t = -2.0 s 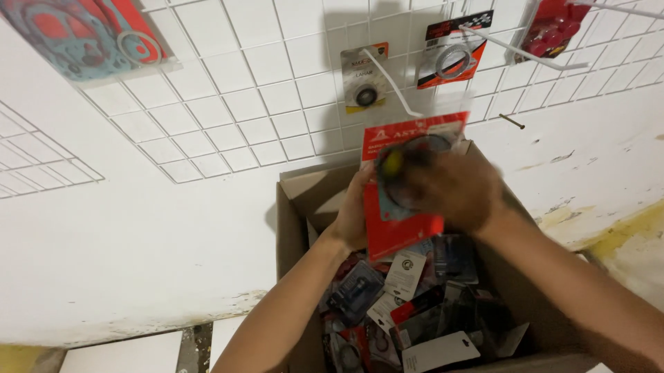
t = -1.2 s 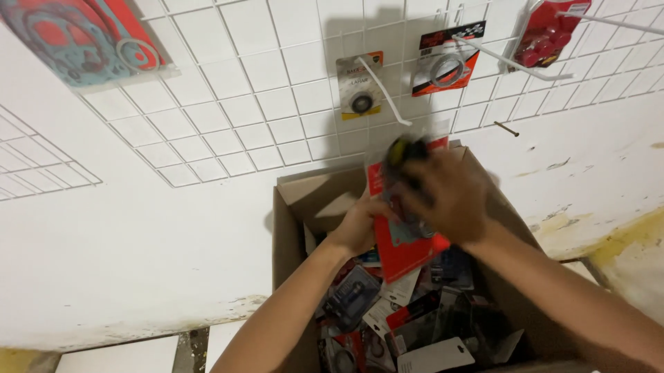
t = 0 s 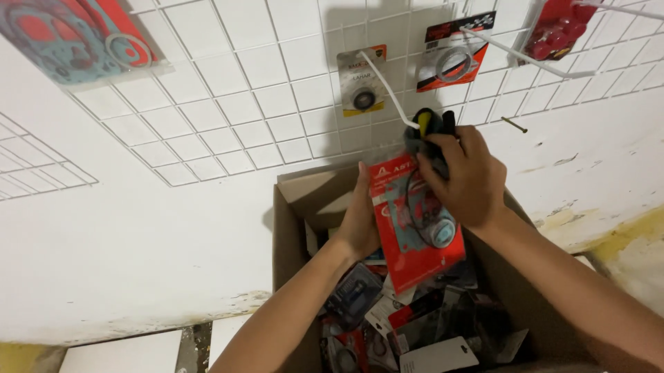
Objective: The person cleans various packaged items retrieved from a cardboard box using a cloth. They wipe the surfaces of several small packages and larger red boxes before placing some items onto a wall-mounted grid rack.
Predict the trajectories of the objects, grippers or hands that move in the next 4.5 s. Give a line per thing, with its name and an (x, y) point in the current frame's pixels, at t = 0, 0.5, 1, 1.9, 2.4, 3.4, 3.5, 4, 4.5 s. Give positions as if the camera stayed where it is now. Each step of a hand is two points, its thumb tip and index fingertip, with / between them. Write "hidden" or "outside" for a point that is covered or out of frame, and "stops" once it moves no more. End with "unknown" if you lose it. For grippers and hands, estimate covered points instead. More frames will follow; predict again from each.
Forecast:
red gasket kit package: (415, 218) (413, 218) (402, 204) (424, 235) (414, 211) (404, 205) (404, 203) (397, 203) (395, 207)
dark grey and yellow cloth: (430, 135) (400, 164) (375, 226) (405, 178) (415, 164) (402, 153) (389, 163) (404, 159) (404, 162)
left hand: (358, 152)/(415, 168) (365, 170)/(411, 182) (354, 152)/(404, 169) (382, 180)/(403, 199) (378, 177)/(386, 195) (363, 176)/(393, 181) (365, 172)/(393, 178) (351, 177)/(386, 176) (350, 177)/(385, 177)
right hand: (416, 155)/(434, 137) (399, 188)/(406, 162) (379, 255)/(379, 231) (395, 205)/(410, 180) (404, 188)/(417, 164) (397, 181)/(400, 153) (389, 193)/(392, 164) (396, 178)/(408, 161) (396, 174)/(414, 141)

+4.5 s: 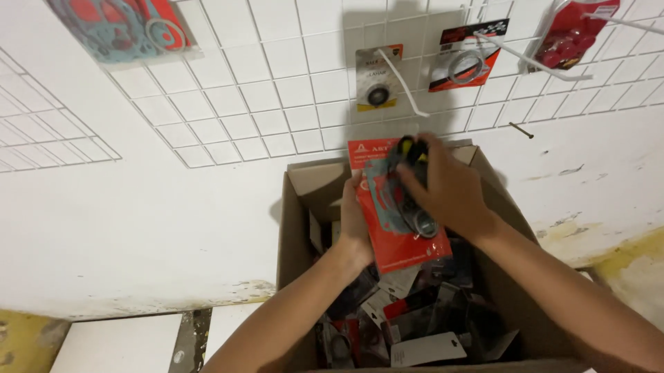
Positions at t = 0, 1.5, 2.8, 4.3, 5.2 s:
red gasket kit package: (398, 203) (414, 205) (371, 173) (409, 208) (424, 228)
dark grey and yellow cloth: (410, 160) (436, 134) (386, 179) (407, 169) (398, 170)
left hand: (357, 170)/(391, 174) (371, 163)/(417, 169) (309, 166)/(367, 155) (368, 183)/(394, 188) (410, 187)/(413, 180)
right hand: (401, 171)/(421, 139) (426, 153)/(439, 138) (385, 208)/(398, 194) (405, 196)/(415, 174) (391, 192)/(404, 174)

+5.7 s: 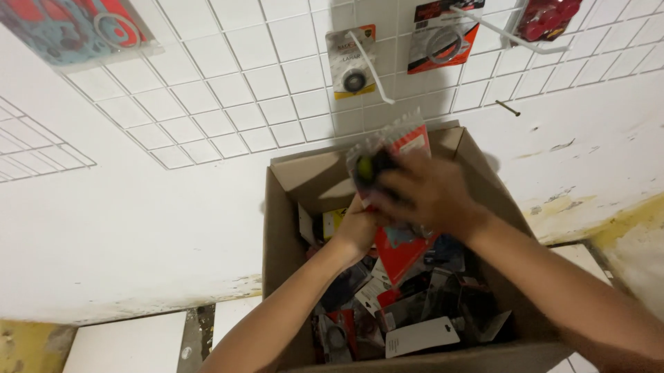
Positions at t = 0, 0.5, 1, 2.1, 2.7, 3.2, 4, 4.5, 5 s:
red gasket kit package: (399, 207) (401, 209) (401, 212) (396, 208) (384, 190) (377, 176) (347, 161) (342, 166) (343, 169)
dark grey and yellow cloth: (373, 173) (387, 154) (400, 142) (419, 131) (375, 185) (364, 202) (412, 146) (397, 169) (379, 178)
left hand: (399, 223)/(385, 180) (396, 225)/(393, 195) (399, 225)/(394, 189) (330, 149)/(395, 158) (314, 148)/(383, 151) (305, 159)/(371, 160) (273, 161)/(327, 141) (342, 156)/(297, 162) (286, 169)/(339, 149)
right hand: (376, 196)/(385, 177) (381, 173)/(394, 161) (394, 161)/(408, 146) (410, 144)/(425, 135) (371, 215)/(375, 181) (365, 229)/(370, 207) (396, 161)/(414, 126) (382, 186)/(387, 148) (370, 199)/(371, 164)

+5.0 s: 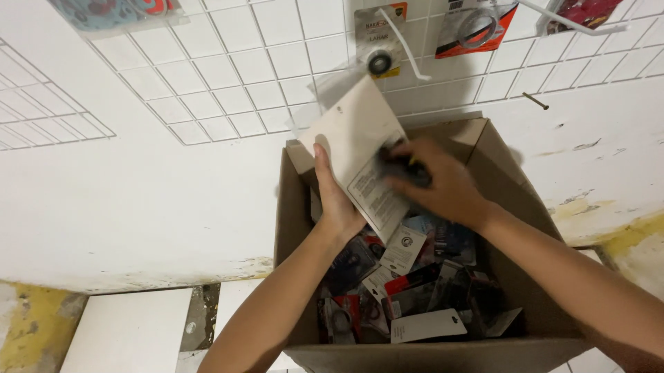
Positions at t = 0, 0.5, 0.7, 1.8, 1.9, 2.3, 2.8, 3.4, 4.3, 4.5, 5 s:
red gasket kit package: (363, 155) (394, 185) (392, 174) (400, 196) (406, 196) (398, 194) (402, 199) (402, 200) (391, 181) (390, 178) (391, 163)
dark grey and yellow cloth: (399, 167) (420, 137) (375, 212) (401, 148) (434, 125) (408, 140) (415, 133) (432, 127) (412, 140) (429, 159) (409, 152)
left hand: (305, 151)/(359, 135) (329, 153)/(394, 153) (326, 153)/(394, 148) (346, 144)/(401, 160) (349, 152)/(402, 167) (348, 144)/(395, 154) (346, 148)/(398, 156) (337, 148)/(389, 148) (326, 149)/(377, 141) (322, 146)/(374, 137) (360, 163)/(398, 175)
right hand: (389, 188)/(392, 152) (407, 151)/(427, 129) (372, 237)/(369, 203) (392, 163)/(398, 136) (423, 128)/(431, 106) (397, 154)/(403, 125) (404, 144)/(407, 119) (420, 133)/(428, 112) (400, 155)/(406, 128) (403, 146)/(417, 131) (387, 160)/(407, 128)

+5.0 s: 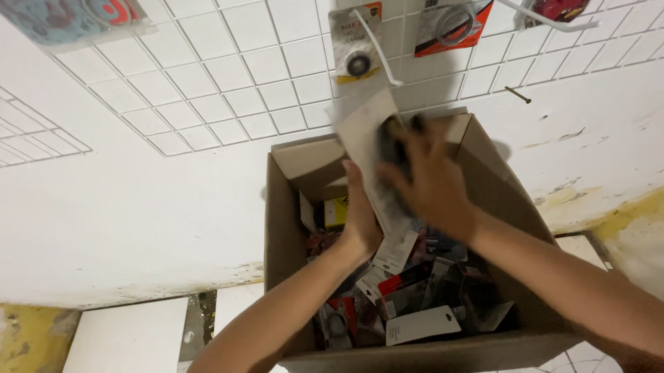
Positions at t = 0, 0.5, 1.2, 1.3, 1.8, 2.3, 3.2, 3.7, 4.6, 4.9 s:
red gasket kit package: (379, 164) (350, 152) (341, 151) (344, 151) (345, 154) (350, 160) (357, 169) (392, 190) (412, 198) (406, 210)
dark grey and yellow cloth: (396, 151) (362, 193) (384, 167) (412, 134) (405, 143) (404, 152) (407, 147) (415, 145) (428, 151) (410, 149)
left hand: (346, 165)/(387, 175) (289, 164)/(343, 149) (275, 168)/(333, 150) (279, 167)/(340, 152) (282, 169)/(344, 155) (293, 169)/(347, 157) (294, 168)/(355, 162) (343, 157)/(404, 174) (389, 161)/(413, 180) (411, 180)/(388, 166)
right hand: (373, 161)/(393, 127) (358, 216)/(362, 185) (382, 199)/(381, 159) (396, 149)/(409, 128) (394, 156)/(403, 135) (391, 166)/(396, 144) (398, 160)/(407, 143) (406, 151)/(415, 142) (415, 126)/(426, 127) (377, 166)/(398, 131)

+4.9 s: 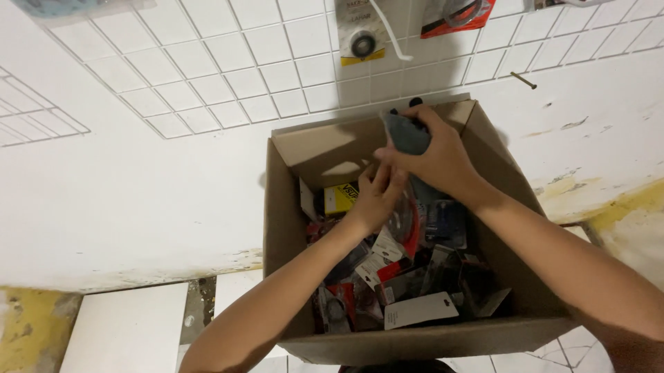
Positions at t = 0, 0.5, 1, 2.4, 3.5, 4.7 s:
red gasket kit package: (405, 197) (394, 158) (391, 161) (393, 180) (388, 165) (393, 180)
dark grey and yellow cloth: (410, 135) (458, 104) (363, 174) (426, 109) (370, 175) (414, 114)
left hand: (410, 166)/(387, 153) (357, 130)/(356, 120) (340, 138)/(378, 138) (335, 132)/(395, 133) (340, 143)/(383, 146) (345, 124)/(408, 130)
right hand: (376, 152)/(398, 116) (412, 101)/(432, 81) (363, 192)/(353, 165) (417, 116)/(422, 89) (368, 192)/(364, 174) (402, 123)/(408, 97)

